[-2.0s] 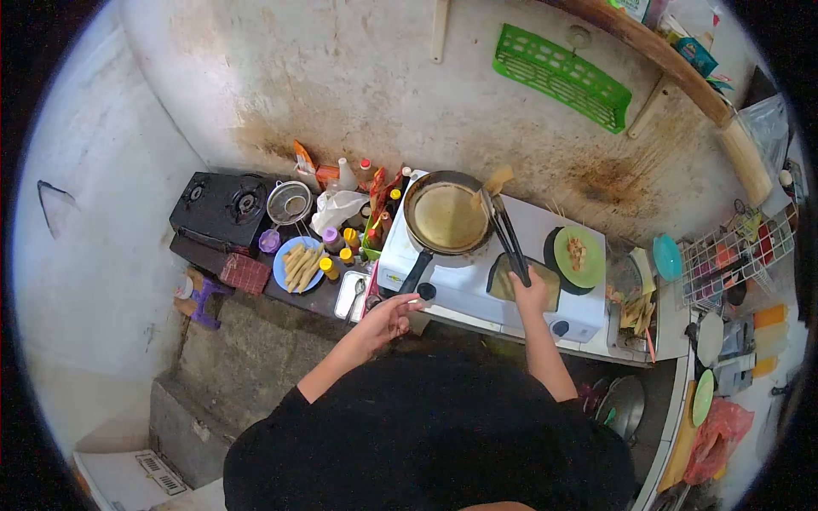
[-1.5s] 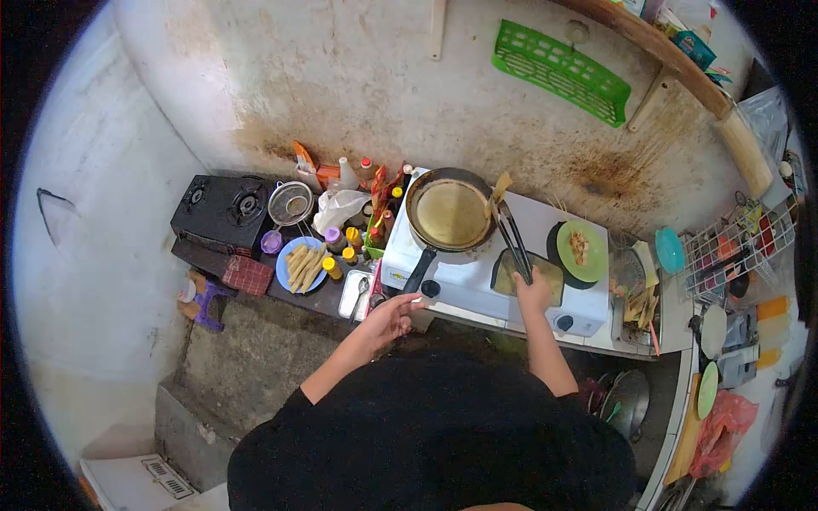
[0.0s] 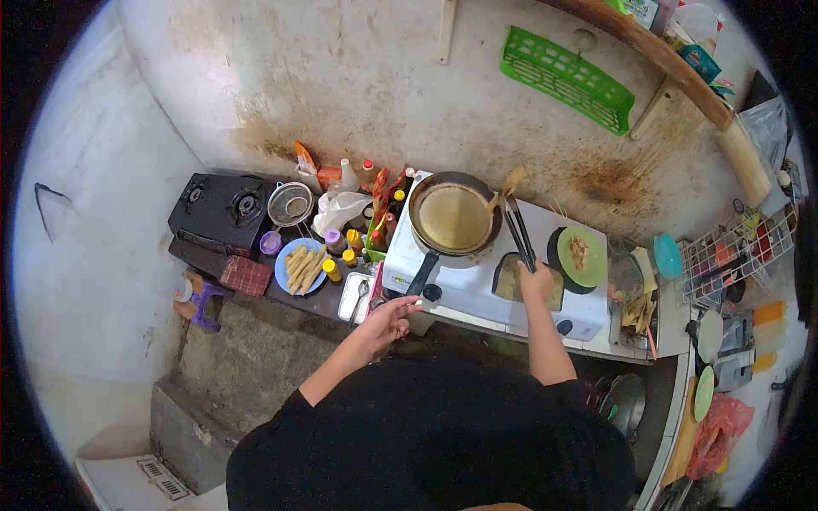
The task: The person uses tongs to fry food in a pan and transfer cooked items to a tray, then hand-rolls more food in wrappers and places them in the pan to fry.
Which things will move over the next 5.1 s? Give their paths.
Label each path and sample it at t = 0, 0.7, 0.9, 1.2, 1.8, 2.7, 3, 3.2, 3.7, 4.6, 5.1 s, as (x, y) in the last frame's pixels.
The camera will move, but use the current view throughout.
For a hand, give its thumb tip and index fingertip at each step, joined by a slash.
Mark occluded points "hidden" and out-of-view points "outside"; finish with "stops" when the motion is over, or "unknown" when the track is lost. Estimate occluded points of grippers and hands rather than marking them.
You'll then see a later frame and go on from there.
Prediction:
black kitchen tongs: (519, 233) (515, 225) (514, 226) (517, 226) (519, 227) (493, 237) (484, 242) (483, 237) (494, 227) (613, 283) (675, 352)
golden fried roll: (507, 187) (502, 178) (504, 180) (506, 182) (506, 182) (481, 178) (468, 188) (470, 183) (479, 167) (619, 225) (688, 319)
left hand: (404, 301)/(417, 300) (404, 299)/(417, 297) (404, 299)/(419, 297) (400, 300)/(413, 297) (401, 299)/(414, 296) (402, 303)/(416, 304) (407, 306)/(421, 311) (409, 315)/(424, 320) (432, 336)/(448, 335) (485, 370)/(492, 368) (595, 367)/(598, 368)
right hand: (519, 265)/(537, 262) (518, 255)/(534, 253) (517, 256)/(532, 253) (518, 257)/(536, 250) (519, 256)/(536, 253) (497, 279)/(517, 267) (485, 278)/(503, 273) (480, 274)/(500, 267) (495, 262)/(512, 253) (612, 317)/(604, 320) (666, 374)/(671, 379)

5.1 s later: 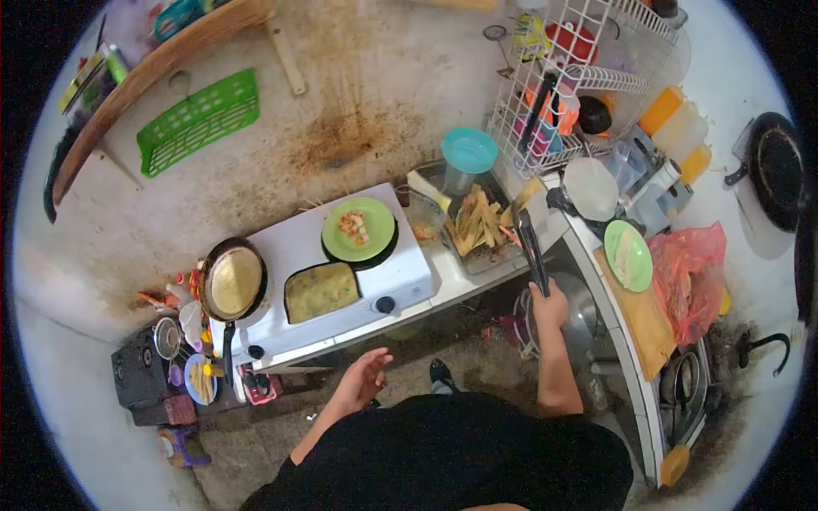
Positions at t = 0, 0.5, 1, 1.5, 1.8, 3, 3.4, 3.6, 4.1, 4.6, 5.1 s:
black kitchen tongs: (530, 249) (533, 238) (491, 226) (492, 234) (494, 235) (489, 216) (515, 242) (541, 254) (495, 259) (439, 266) (361, 233)
golden fried roll: (520, 202) (524, 195) (470, 176) (467, 198) (480, 192) hidden hidden hidden hidden hidden hidden
left hand: (373, 355)/(385, 351) (438, 323)/(446, 321) (438, 319)/(445, 317) (426, 332)/(434, 329) (426, 335)/(433, 332) (412, 357)/(420, 352) (443, 335)/(451, 333) (483, 318)/(490, 319) (457, 340)/(465, 339) (371, 392)/(377, 386) (312, 389)/(320, 384)
right hand: (532, 284)/(551, 279) (540, 265)/(555, 258) (510, 253)/(523, 240) (513, 260)/(523, 241) (511, 262)/(524, 250) (513, 230)/(526, 224) (542, 267)/(545, 269) (554, 277)/(557, 282) (529, 243)/(541, 243) (468, 286)/(478, 263) (377, 260)/(394, 240)

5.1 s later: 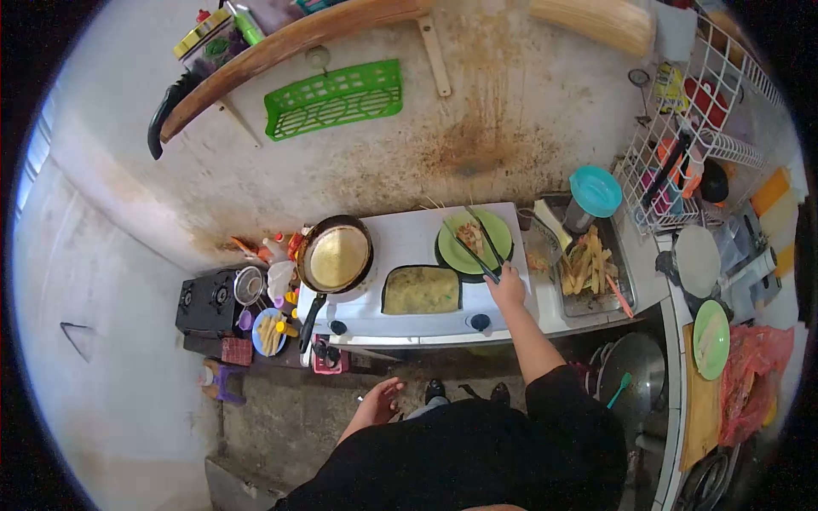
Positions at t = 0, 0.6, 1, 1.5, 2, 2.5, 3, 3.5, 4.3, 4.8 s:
long pale wrapper roll: (709, 342) (709, 342) (709, 342) (705, 343) (716, 343) (700, 364) (677, 363) (590, 317) (324, 302) (344, 307)
left hand: (387, 383)/(396, 380) (406, 338)/(415, 338) (483, 321)/(491, 321) (613, 337)/(616, 341) (678, 345)/(679, 347) (695, 376)/(699, 359) (672, 364)/(671, 359) (588, 332)/(585, 321) (324, 312)/(331, 310) (329, 282)/(338, 275)
right hand: (488, 279)/(509, 263) (477, 280)/(508, 254) (658, 320)/(668, 314) (707, 342)/(707, 342) (721, 338)/(721, 333) (709, 364)/(709, 353) (682, 364)/(686, 351) (590, 319)/(599, 302) (320, 299)/(321, 295) (341, 307)/(342, 303)

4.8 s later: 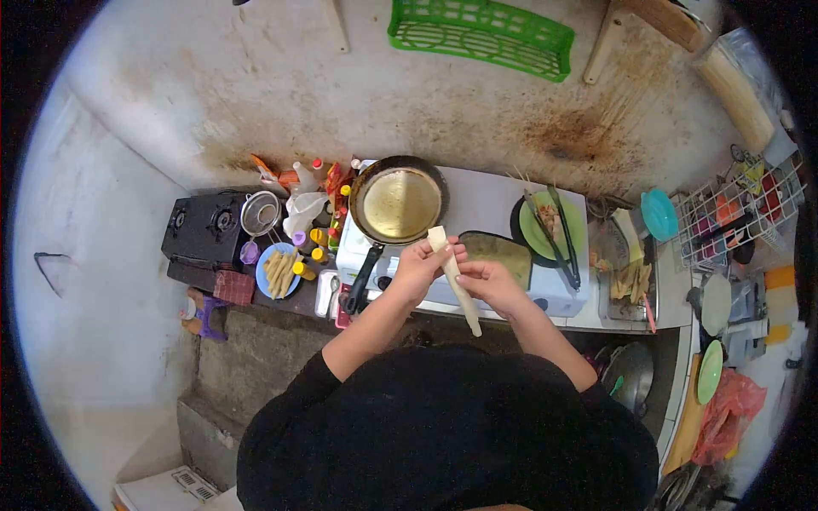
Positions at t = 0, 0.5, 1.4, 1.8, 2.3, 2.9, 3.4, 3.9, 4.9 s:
long pale wrapper roll: (455, 278) (425, 212) (407, 217) stops
left hand: (450, 247)/(454, 238) (346, 261)/(343, 250) (342, 332)/(349, 337) (472, 361)/(477, 361) (607, 334)/(607, 318) (633, 332)/(629, 327) (627, 322)/(622, 320) (578, 318)/(561, 289) (501, 307)/(508, 283)
right hand: (458, 280)/(452, 273) (430, 219)/(427, 208) (552, 161)/(553, 151) (689, 308)/(702, 299) (645, 313)/(635, 300) (630, 330)/(623, 320) (627, 324)/(619, 312) (603, 304)/(606, 286) (524, 288)/(523, 284)

